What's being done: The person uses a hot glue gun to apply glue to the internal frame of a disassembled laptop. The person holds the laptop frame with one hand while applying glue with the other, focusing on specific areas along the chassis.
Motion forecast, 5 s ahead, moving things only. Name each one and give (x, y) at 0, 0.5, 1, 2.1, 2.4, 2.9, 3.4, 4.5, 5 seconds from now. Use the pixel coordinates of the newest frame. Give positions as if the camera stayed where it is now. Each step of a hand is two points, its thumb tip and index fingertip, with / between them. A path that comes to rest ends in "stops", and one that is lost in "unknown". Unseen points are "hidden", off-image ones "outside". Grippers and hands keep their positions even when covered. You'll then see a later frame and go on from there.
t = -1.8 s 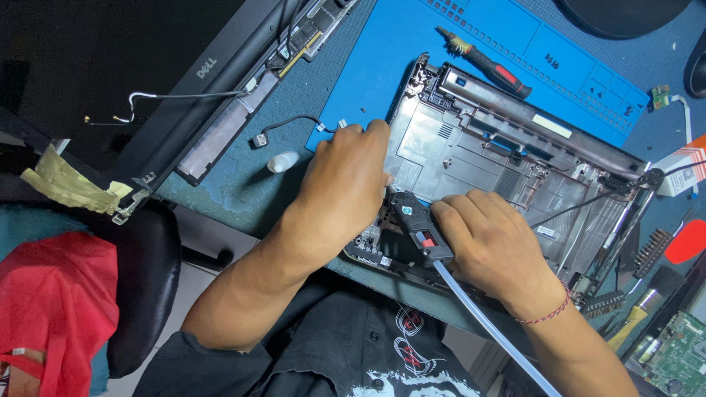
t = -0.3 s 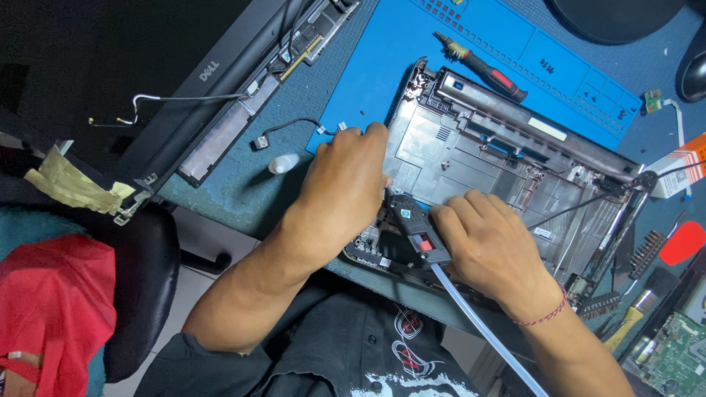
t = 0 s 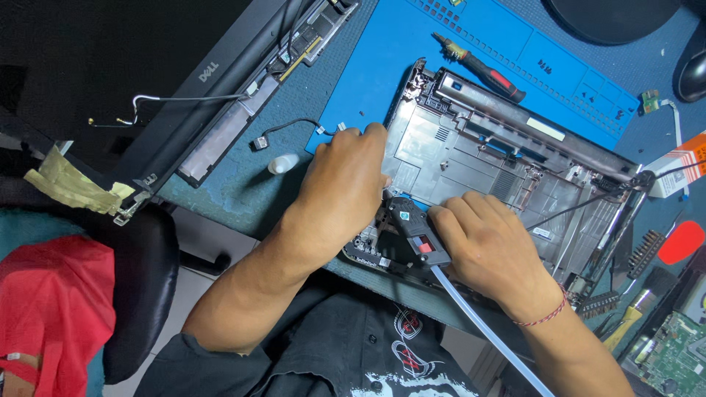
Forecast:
black hot glue gun: (418, 232) (418, 228) (420, 227) (483, 200) (461, 148) (490, 129) (483, 138) (412, 138) (483, 143)
laptop bottom chassis: (493, 197) (493, 197) (493, 199) (490, 197) (485, 197) (488, 196) (486, 183) (487, 191) (481, 191)
left hand: (384, 180)/(374, 155) (386, 179)/(375, 152) (384, 180)/(373, 153) (376, 204)/(370, 209) (383, 229)/(371, 208) (397, 233)/(386, 189) (364, 206)/(356, 202) (429, 280)/(389, 184) (392, 238)/(375, 192)
right hand: (447, 243)/(437, 217) (451, 240)/(436, 215) (461, 242)/(443, 215) (481, 215)/(503, 191) (465, 173)/(474, 144) (471, 154)/(491, 116) (470, 162)/(497, 118) (429, 144)/(439, 112) (475, 153)/(515, 134)

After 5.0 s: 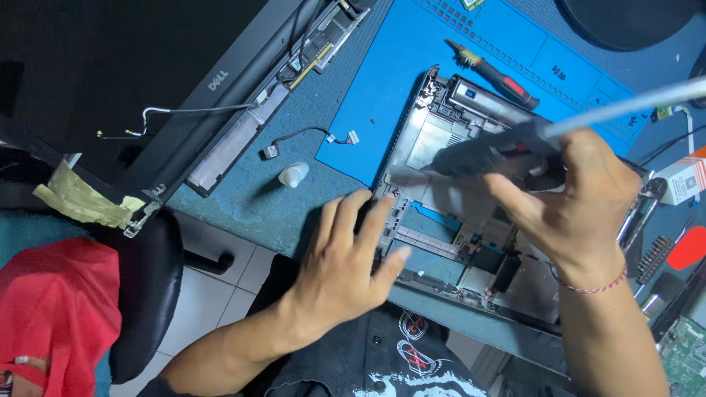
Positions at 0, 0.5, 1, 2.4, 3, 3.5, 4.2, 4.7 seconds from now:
black hot glue gun: (499, 152) (531, 264) (454, 267) (431, 259) (431, 254) (435, 251) (579, 266) outside
laptop bottom chassis: (499, 203) (519, 216) (525, 231) (522, 222) (521, 220) (523, 220) (534, 231) (522, 226)
left hand: (407, 250)/(388, 202) (383, 207)/(379, 179) (388, 215)/(391, 191) (402, 203)/(390, 200) (404, 203)/(389, 200) (403, 202)/(391, 199) (409, 202)/(409, 168) (395, 223)/(385, 200)
right hand: (490, 163)/(533, 144) (545, 252)/(538, 236) (485, 279)/(477, 246) (456, 288)/(448, 245) (454, 276)/(450, 241) (459, 281)/(454, 240) (596, 272)/(600, 238) (675, 218)/(692, 237)

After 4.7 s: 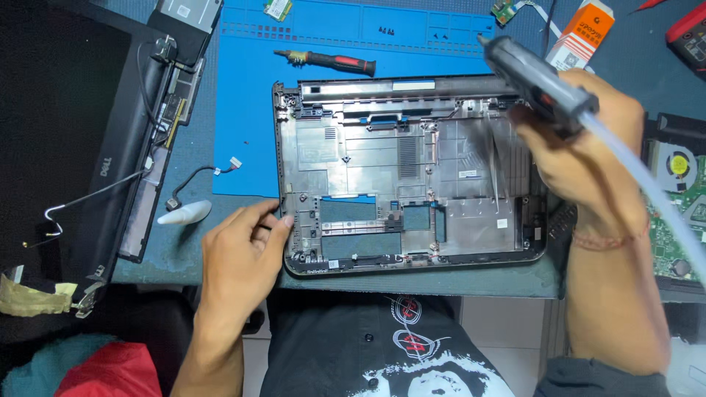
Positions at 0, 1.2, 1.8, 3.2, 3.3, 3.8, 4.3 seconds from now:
black hot glue gun: (537, 85) (482, 56) (510, 79) (487, 97) (477, 94) (377, 108) (321, 120)
laptop bottom chassis: (408, 174) (394, 187) (405, 179) (400, 211) (400, 211) (382, 210) (389, 201)
left hand: (288, 219)/(279, 204) (256, 223)/(254, 207) (258, 191)/(261, 166) (268, 202)/(272, 179) (267, 196)/(275, 179) (292, 209)/(276, 193) (332, 219)/(301, 178)
right hand: (517, 107)/(540, 116) (479, 90)/(470, 67) (500, 109)/(506, 116) (484, 123)/(493, 107) (478, 119)/(493, 107) (388, 135)/(404, 97) (334, 137)/(337, 94)

